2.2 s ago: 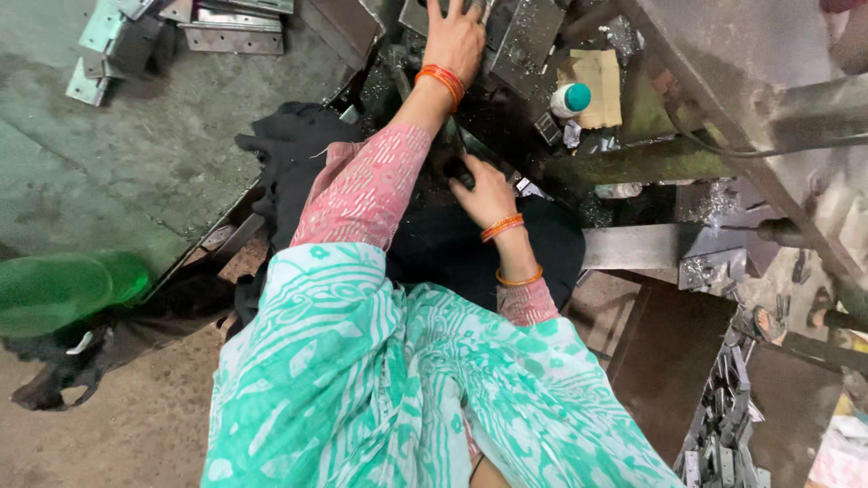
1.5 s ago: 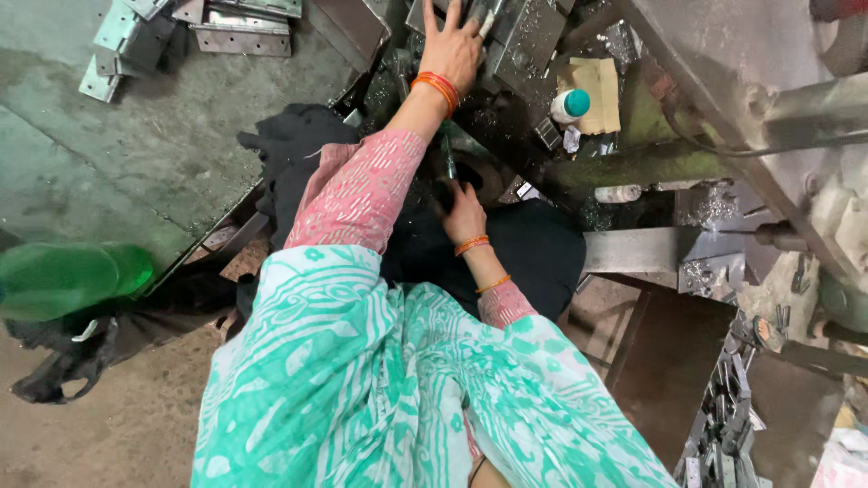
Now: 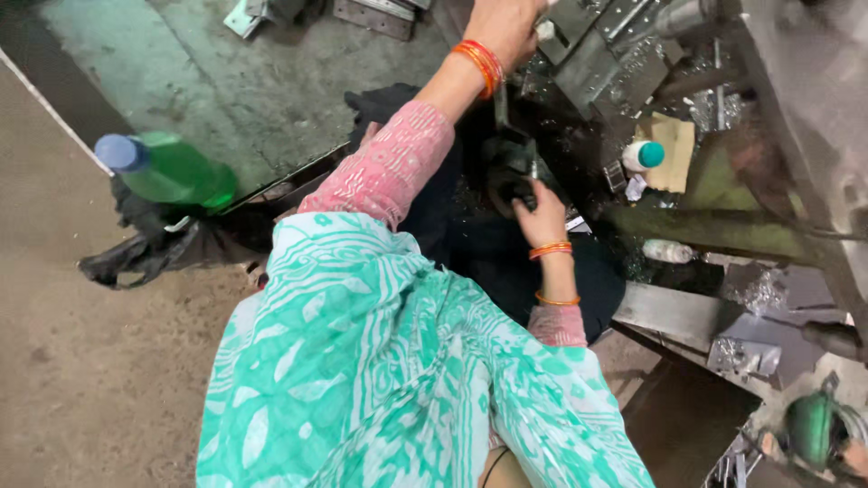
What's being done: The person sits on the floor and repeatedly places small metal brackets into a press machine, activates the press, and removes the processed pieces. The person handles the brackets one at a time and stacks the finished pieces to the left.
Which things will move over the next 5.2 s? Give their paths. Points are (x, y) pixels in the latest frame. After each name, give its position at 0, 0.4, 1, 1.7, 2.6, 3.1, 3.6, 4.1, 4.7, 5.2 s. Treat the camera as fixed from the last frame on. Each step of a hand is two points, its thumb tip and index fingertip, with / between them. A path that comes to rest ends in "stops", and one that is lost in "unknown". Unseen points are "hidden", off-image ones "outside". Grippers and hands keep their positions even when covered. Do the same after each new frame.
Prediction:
bent metal press lever with black grip: (526, 153) (532, 137) (531, 138) (522, 142) (519, 155) (525, 155) (514, 174) (506, 179) (507, 181) (525, 161)
steel hinge bracket: (545, 19) outside hidden hidden hidden hidden hidden hidden hidden hidden
steel hinge bracket: hidden hidden outside (357, 48) (567, 68) (578, 59) (582, 57) stops
left hand: (539, 26)/(547, 5) (332, 16)/outside (302, 14)/outside (344, 57)/(330, 19) (542, 111)/(545, 95) (561, 93)/(560, 90) (556, 94)/(568, 72) (563, 77)/(565, 67) (580, 68)/(581, 64) (581, 72)/(572, 66)
right hand: (515, 200)/(527, 175) (528, 189)/(539, 168) (525, 192)/(533, 172) (508, 188)/(518, 168) (501, 197)/(513, 173) (505, 198)/(520, 183) (490, 214)/(506, 188) (480, 219)/(495, 193) (486, 214)/(505, 192) (512, 199)/(528, 178)

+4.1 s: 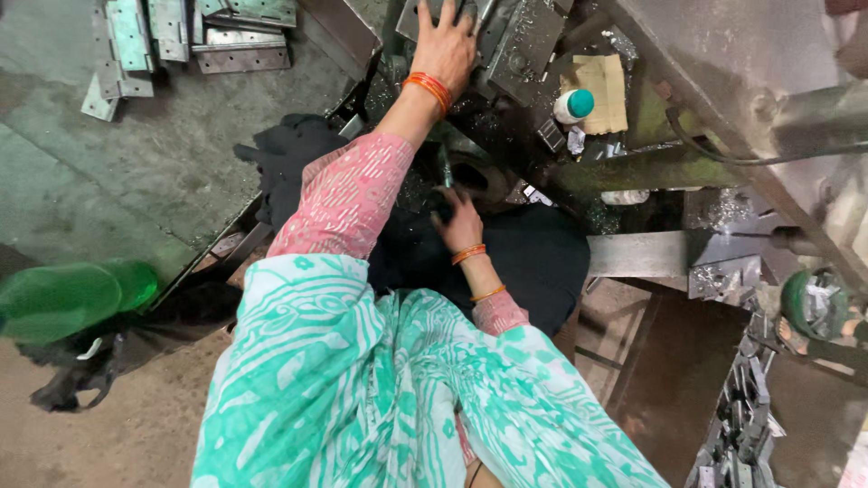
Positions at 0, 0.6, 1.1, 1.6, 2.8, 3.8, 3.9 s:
bent metal press lever with black grip: (445, 167) (445, 169) (456, 145) (445, 168) (459, 144) (463, 158) (463, 158)
steel hinge bracket: (479, 19) (489, 21) (483, 17) (489, 13) (472, 56) (476, 46) (481, 44)
left hand: (467, 47)/(466, 36) (480, 33)/(480, 28) (483, 37)/(473, 32) (479, 16)/(479, 13) (456, 74)/(466, 49) (459, 92)/(456, 63) (460, 74)/(463, 57)
right hand: (432, 215)/(438, 185) (435, 208)/(447, 180) (454, 187)/(465, 160) (429, 216)/(435, 186) (466, 149)/(483, 119) (469, 123)/(472, 104) (463, 166)/(471, 144)

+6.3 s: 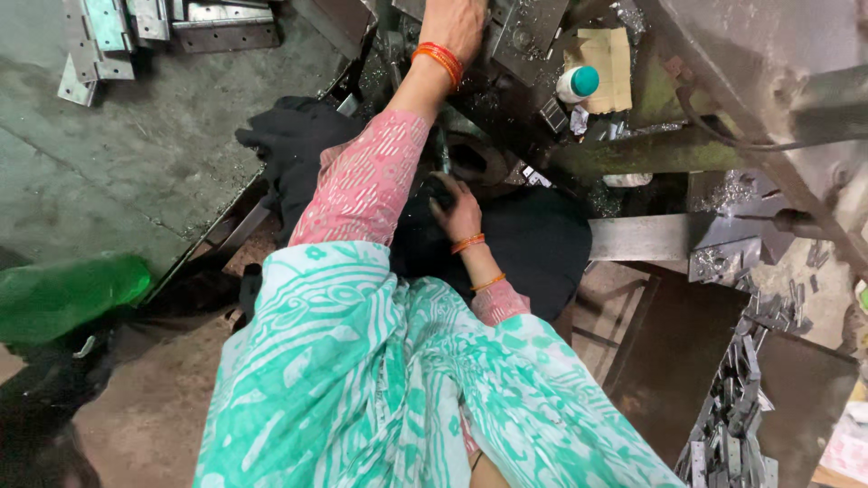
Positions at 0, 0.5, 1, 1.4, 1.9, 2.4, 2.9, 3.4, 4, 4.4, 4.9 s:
bent metal press lever with black grip: (443, 157) (454, 134) (446, 149) (454, 112) (444, 99) (443, 96) (442, 100) (442, 102) (439, 101) (439, 107) (439, 115)
steel hinge bracket: hidden hidden hidden hidden hidden hidden hidden hidden (194, 149) (182, 135) (377, 5)
right hand: (432, 200)/(436, 169) (456, 173)/(466, 147) (434, 196)/(436, 166) (458, 159)/(464, 132) (454, 155)/(460, 126) (458, 160)/(465, 122) (459, 166)/(467, 123) (463, 170)/(468, 127) (454, 169)/(462, 126) (445, 177)/(454, 136) (435, 188)/(445, 147)

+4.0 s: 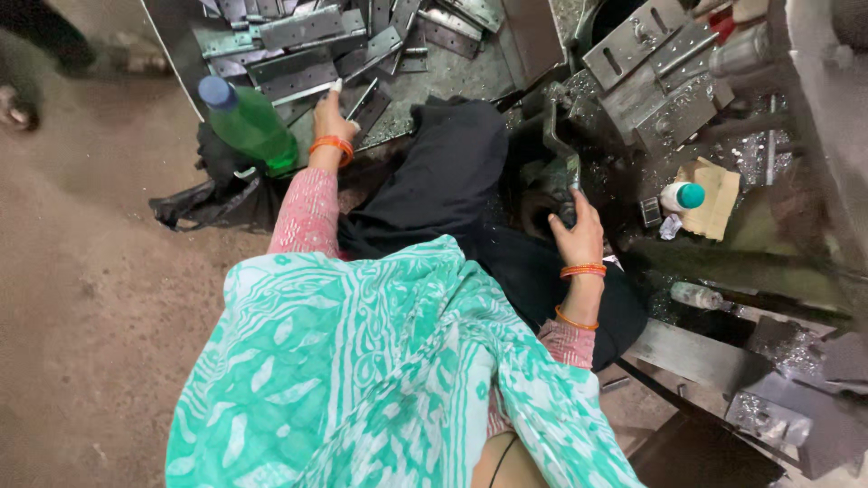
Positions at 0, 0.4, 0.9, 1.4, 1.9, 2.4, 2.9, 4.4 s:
bent metal press lever with black grip: (568, 157) (566, 162) (564, 168) (559, 186) (574, 167) (542, 187) (560, 175) (563, 177)
steel hinge bracket: (365, 106) (364, 92) (560, 67) (610, 121) (630, 90) (630, 90) (639, 84) (645, 81)
left hand: (359, 118)/(339, 66) (364, 101)/(345, 65) (556, 89)/(563, 53) (590, 160)/(596, 123) (606, 115)/(627, 100) (609, 116)/(622, 99) (620, 105)/(620, 89) (642, 97)/(642, 77)
right hand: (551, 217)/(575, 186) (540, 220)/(563, 191) (527, 224)/(552, 196) (526, 230)/(550, 200) (545, 204)/(566, 185) (504, 226)/(524, 203) (531, 214)/(551, 194) (537, 217)/(555, 200)

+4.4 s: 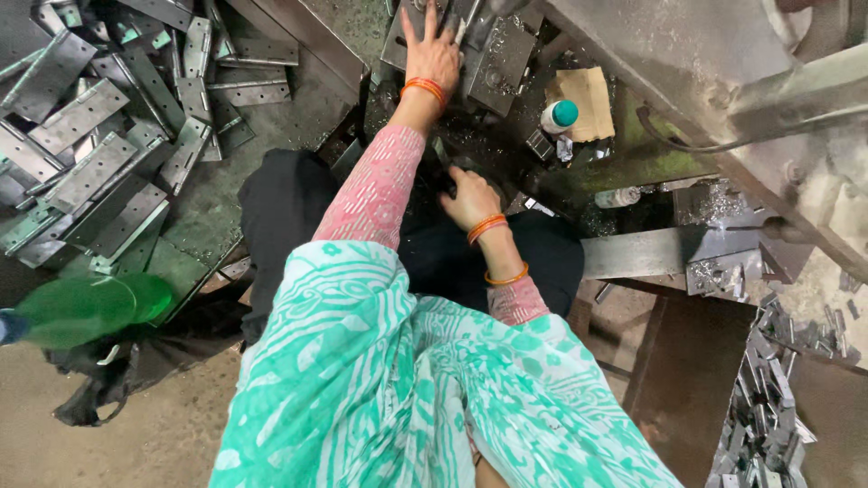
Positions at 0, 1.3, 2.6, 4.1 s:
steel hinge bracket: (462, 27) (451, 70) (454, 64) (457, 46)
left hand: (467, 44)/(459, 24) (433, 107)/(432, 93) (441, 121)/(437, 79) (450, 58)/(454, 33)
right hand: (442, 200)/(450, 174) (434, 197)/(442, 172) (447, 122)/(446, 90) (438, 213)/(441, 184)

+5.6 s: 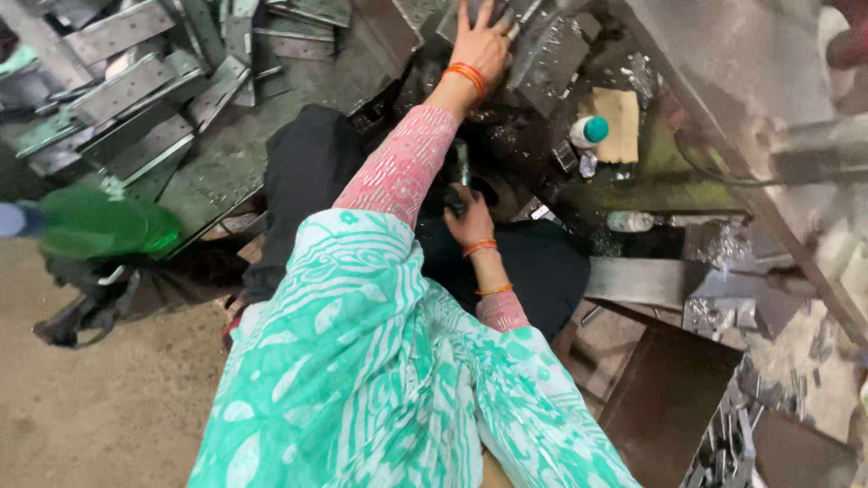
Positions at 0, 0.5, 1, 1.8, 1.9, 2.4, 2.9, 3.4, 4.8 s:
bent metal press lever with black grip: (461, 157) (469, 127) (473, 128) (467, 135) (465, 136) (460, 139) (461, 145) (461, 161) (474, 155)
steel hinge bracket: (517, 23) (237, 65) (244, 66) (254, 67) stops
steel hinge bracket: (217, 92) hidden hidden (285, 126) (278, 127) (381, 18) (484, 59) (504, 52) (519, 50)
left hand: (513, 43)/(516, 22) (266, 75)/(258, 55) unknown
right hand: (445, 206)/(457, 180) (477, 177)/(484, 155) (481, 180)/(487, 158) (466, 184)/(472, 162) (463, 185)/(469, 163) (450, 188)/(459, 166) (446, 195)/(452, 164) (443, 213)/(455, 184) (467, 201)/(480, 180)

